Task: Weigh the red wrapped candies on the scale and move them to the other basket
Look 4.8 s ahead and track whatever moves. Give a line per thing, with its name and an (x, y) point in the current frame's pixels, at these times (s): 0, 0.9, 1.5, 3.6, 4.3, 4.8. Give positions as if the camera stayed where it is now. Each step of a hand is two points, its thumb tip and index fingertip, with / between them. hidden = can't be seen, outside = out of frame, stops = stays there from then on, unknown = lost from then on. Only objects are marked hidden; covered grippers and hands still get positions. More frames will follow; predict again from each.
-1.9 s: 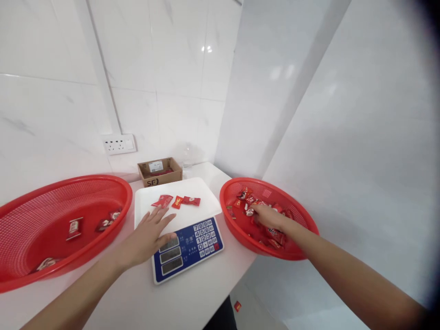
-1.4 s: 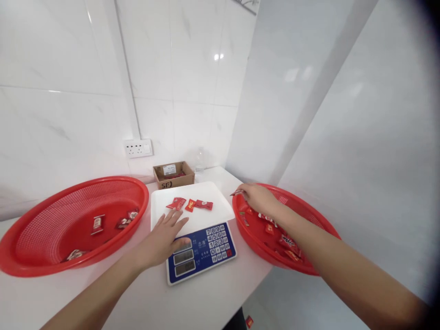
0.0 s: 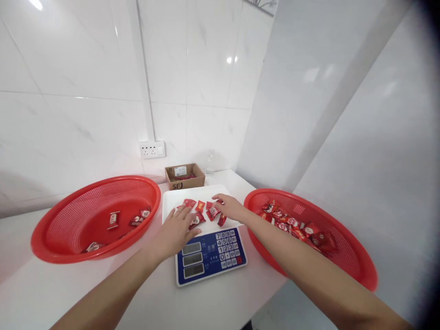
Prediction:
red and gold foil candy: (222, 219) (222, 223) (178, 268) hidden hidden (185, 282)
left hand: (199, 229)/(197, 216) (214, 237)/(212, 218) (183, 261)/(188, 264) unknown
right hand: (215, 203)/(211, 199) (217, 200)/(212, 196) (298, 263)/(282, 250) (297, 234)/(290, 228) unknown

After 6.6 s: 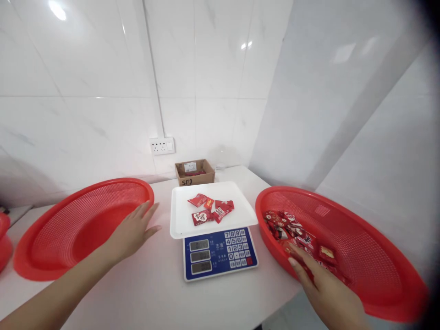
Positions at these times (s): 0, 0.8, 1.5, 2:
red candy packet with white print: (220, 212) (220, 212) (220, 212) (230, 207)
left hand: (159, 224)/(157, 204) (215, 210)/(212, 203) (167, 205)/(165, 194) (231, 215)/(231, 207)

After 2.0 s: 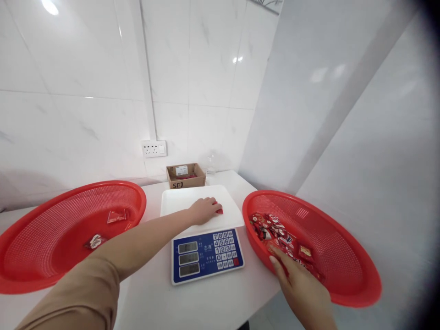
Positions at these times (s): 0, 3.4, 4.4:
red candy packet with white print: (219, 209) (115, 229) (115, 229)
left hand: (220, 217)/(221, 209) (179, 267)/(185, 250) (176, 267)/(185, 248)

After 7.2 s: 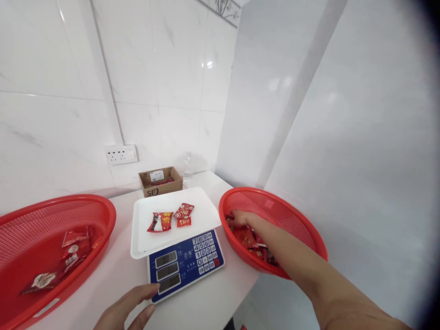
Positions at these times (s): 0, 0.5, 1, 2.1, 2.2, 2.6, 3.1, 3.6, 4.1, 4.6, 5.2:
red, white and yellow candy packet: (160, 222) (160, 222) (160, 222) (160, 222) (160, 222) (160, 222) (160, 222) (160, 222) (172, 208) (163, 213) (151, 220)
shiny red candy with white ends: hidden hidden hidden hidden (197, 204) (208, 277) (202, 299) (220, 294) (213, 305) (207, 306) (180, 327)

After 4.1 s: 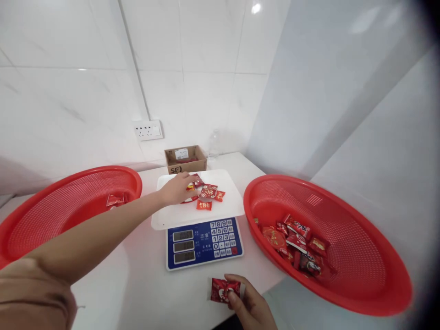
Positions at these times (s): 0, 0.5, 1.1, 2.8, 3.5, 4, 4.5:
red, white and yellow candy packet: (190, 188) (182, 192) (170, 197) stops
shiny red candy with white ends: (225, 291) (218, 290) (188, 304) hidden (162, 289) (209, 278) hidden
small pink-red candy: hidden hidden hidden (256, 192) (197, 203) stops
left hand: (201, 193)/(199, 184) (211, 198)/(213, 193) (191, 329)/(207, 277) unknown
right hand: (229, 289)/(224, 279) (220, 289)/(216, 277) (190, 305)/(185, 290) (258, 188)/(259, 188) (194, 243)/(191, 217) (215, 285)/(204, 273) (248, 257)/(247, 238)

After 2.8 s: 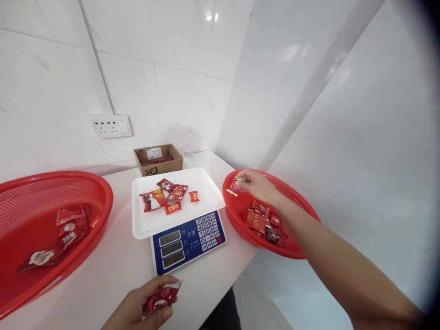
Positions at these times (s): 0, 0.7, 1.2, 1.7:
shiny red candy with white ends: hidden (160, 300) (208, 271) hidden
small pink-red candy: (235, 186) (185, 203) stops
right hand: (236, 182)/(237, 182) (192, 242)/(183, 218) (214, 275)/(203, 268) (238, 242)/(236, 226)

